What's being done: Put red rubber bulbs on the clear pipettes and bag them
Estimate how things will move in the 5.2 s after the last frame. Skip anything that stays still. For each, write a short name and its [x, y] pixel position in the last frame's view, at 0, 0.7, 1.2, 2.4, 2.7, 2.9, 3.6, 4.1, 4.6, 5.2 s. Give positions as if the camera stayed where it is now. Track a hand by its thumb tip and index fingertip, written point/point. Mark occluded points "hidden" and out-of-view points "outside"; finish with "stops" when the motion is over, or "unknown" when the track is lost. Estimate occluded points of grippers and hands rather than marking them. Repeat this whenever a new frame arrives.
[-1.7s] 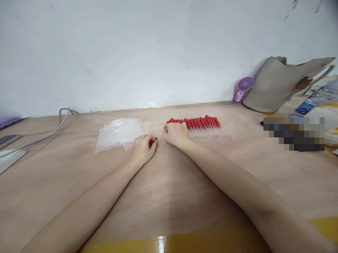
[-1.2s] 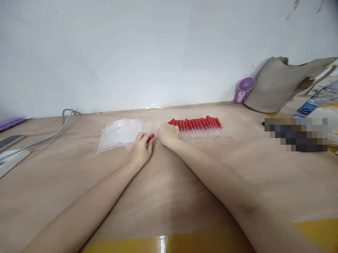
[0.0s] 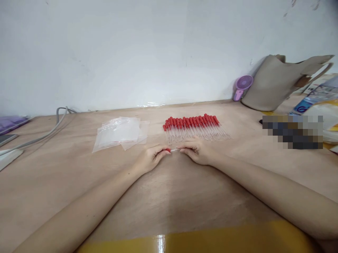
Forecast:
red rubber bulb: [167, 150] [167, 151] [166, 154] [166, 153] [165, 147] [178, 129] [178, 118] stops
clear pipette tube: [176, 150] [177, 150] [177, 153] [177, 152] [176, 150] [186, 137] [180, 126] [180, 129] [180, 129] hidden
left hand: [168, 151]/[171, 150] [169, 152]/[172, 152] [172, 156]/[173, 155] [171, 155]/[171, 152] [167, 150]/[167, 144] [165, 146]/[162, 136] [168, 149]/[163, 137] [154, 142]/[150, 134] [138, 137]/[133, 139] [143, 141]/[139, 138]
right hand: [181, 150]/[175, 151] [182, 150]/[180, 152] [184, 151]/[183, 154] [181, 150]/[185, 158] [180, 151]/[183, 158] [187, 139]/[189, 145] [179, 127]/[185, 133] [185, 153]/[180, 148] [190, 157]/[182, 148] [190, 154]/[182, 147]

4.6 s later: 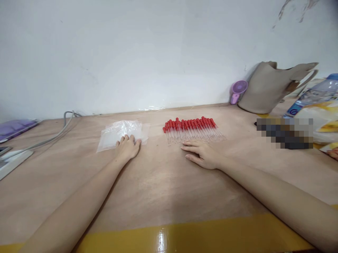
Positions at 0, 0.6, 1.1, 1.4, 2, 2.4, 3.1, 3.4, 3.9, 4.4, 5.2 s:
clear zip bag: [127, 130] [129, 133] [162, 131] [195, 160] [191, 159] [191, 159] [191, 159] [191, 158] [187, 160] [186, 161] [184, 160]
pipette with red bulb: hidden hidden hidden [166, 135] [166, 134] [163, 129] [156, 151] [167, 157] [173, 159] [176, 161] [180, 162]
left hand: [140, 139]/[135, 140] [144, 142]/[140, 140] [156, 149]/[163, 143] [176, 170]/[183, 157] [167, 123]/[167, 124] [160, 119]/[157, 122] [149, 148]/[148, 143] [160, 157]/[159, 153] [170, 161]/[169, 157] [173, 163]/[168, 156] [165, 165]/[162, 163]
right hand: [188, 156]/[181, 149] [188, 154]/[181, 147] [208, 133]/[204, 126] [205, 143]/[202, 139] [188, 172]/[177, 159] [188, 172]/[177, 159] [189, 172]/[178, 160] [188, 170]/[179, 152] [182, 171]/[174, 155] [187, 169]/[178, 153] [199, 172]/[189, 153]

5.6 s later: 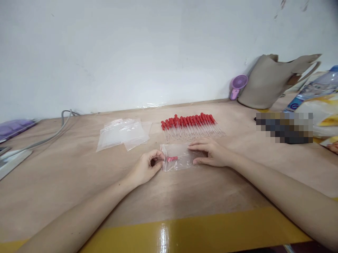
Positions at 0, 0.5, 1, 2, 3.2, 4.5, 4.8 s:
pipette with red bulb: [164, 131] [164, 131] [156, 122] [166, 154] [178, 153] stops
pipette with red bulb: hidden hidden hidden [165, 131] [165, 131] [144, 143] [161, 150]
left hand: [163, 162]/[164, 161] [160, 128]/[158, 128] [149, 115]/[150, 118] [157, 158]/[155, 154] [156, 140]/[156, 138] [137, 139]/[134, 139] [155, 152]/[151, 150]
right hand: [195, 163]/[188, 150] [192, 163]/[185, 152] [192, 163]/[185, 152] [193, 163]/[185, 148] [189, 161]/[183, 150] stops

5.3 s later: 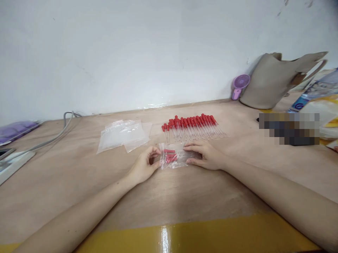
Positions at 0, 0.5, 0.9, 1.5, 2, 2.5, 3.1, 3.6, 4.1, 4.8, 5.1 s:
pipette with red bulb: [165, 133] [165, 133] [164, 132] [147, 149] [151, 148] [155, 150] [174, 154] stops
pipette with red bulb: hidden hidden [167, 130] [167, 130] [167, 130] [167, 130] [167, 130] [167, 130] [167, 130] [134, 146] [145, 154]
left hand: [164, 161]/[160, 155] [160, 133]/[158, 132] [161, 120]/[159, 124] [137, 142]/[135, 142] [143, 143]/[139, 144] [149, 146]/[145, 146] [165, 162]/[162, 155] [162, 162]/[160, 155] [165, 126]/[163, 127] [127, 138]/[124, 139] [140, 147]/[136, 146]

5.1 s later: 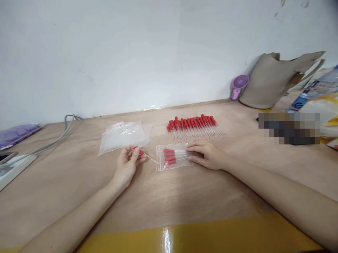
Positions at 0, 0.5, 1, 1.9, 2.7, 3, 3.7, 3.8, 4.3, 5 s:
red rubber bulb: [176, 119] [176, 119] [176, 119] [176, 119] [176, 119] [176, 119] [176, 119] [176, 119] [176, 119] [181, 114]
clear zip bag: [177, 156] [177, 156] [177, 156] [176, 156] [170, 161] [167, 167] [145, 135] [149, 133] stops
pipette with red bulb: [177, 161] [177, 161] [177, 161] [177, 161] [168, 164] [166, 173] [151, 134] [154, 134] stops
pipette with red bulb: [177, 157] [177, 157] [177, 157] [177, 157] [168, 161] [165, 170] [148, 134] [151, 133] stops
pipette with red bulb: [176, 151] [176, 151] [176, 151] [176, 151] [169, 156] [164, 162] [142, 134] [146, 133] stops
pipette with red bulb: [176, 155] [176, 155] [176, 155] [176, 155] [168, 159] [165, 166] [145, 134] [148, 133] stops
pipette with red bulb: [146, 155] [146, 156] [154, 162] [165, 165] [165, 170] [167, 177] [154, 134] [157, 133] stops
clear zip bag: [136, 137] [136, 137] [136, 137] [136, 137] [136, 137] [136, 137] [136, 137] [136, 137] [131, 139] [134, 149]
left hand: [141, 148]/[137, 147] [140, 151]/[135, 151] [149, 162]/[142, 161] [163, 166]/[162, 162] [150, 163]/[146, 152] [157, 165]/[154, 156] [146, 140]/[144, 138] [151, 137]/[150, 134] [135, 140]/[135, 139] [136, 136]/[143, 136]
right hand: [190, 158]/[184, 152] [190, 158]/[185, 152] [191, 158]/[185, 152] [190, 163]/[185, 153] [190, 172]/[181, 159] [190, 172]/[179, 159] [191, 174]/[180, 160] [191, 174]/[181, 160] [190, 171]/[181, 160] [178, 118]/[181, 117]

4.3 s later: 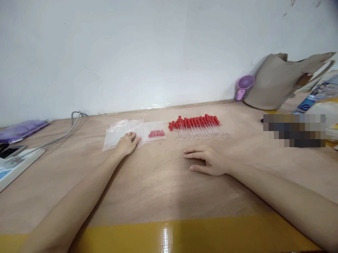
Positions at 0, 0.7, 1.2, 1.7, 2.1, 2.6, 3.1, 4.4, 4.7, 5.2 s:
red rubber bulb: [180, 118] [185, 113] [188, 109] [207, 134] [193, 153] [184, 157] [185, 161] stops
clear pipette tube: hidden hidden hidden [196, 145] [182, 158] [173, 161] [174, 164] stops
clear zip bag: [136, 136] [142, 145] [172, 164] [175, 163] [174, 160] [175, 159] stops
pipette with red bulb: hidden hidden hidden hidden hidden hidden hidden [203, 139] [191, 154] [181, 163]
left hand: [139, 137]/[139, 136] [141, 133]/[147, 133] [178, 177]/[175, 154] [177, 177]/[180, 153] [176, 169]/[182, 154] [177, 167]/[178, 155] [172, 171]/[179, 156] [172, 167]/[179, 154] [173, 170]/[177, 150] [174, 171]/[177, 150]
right hand: [193, 169]/[184, 158] [182, 117]/[184, 116] [184, 108]/[185, 109] [205, 132]/[208, 132] [193, 158]/[196, 155] [187, 160]/[189, 159] [192, 155]/[193, 160] [210, 129]/[212, 131] [198, 151]/[198, 151] [193, 156]/[195, 161]

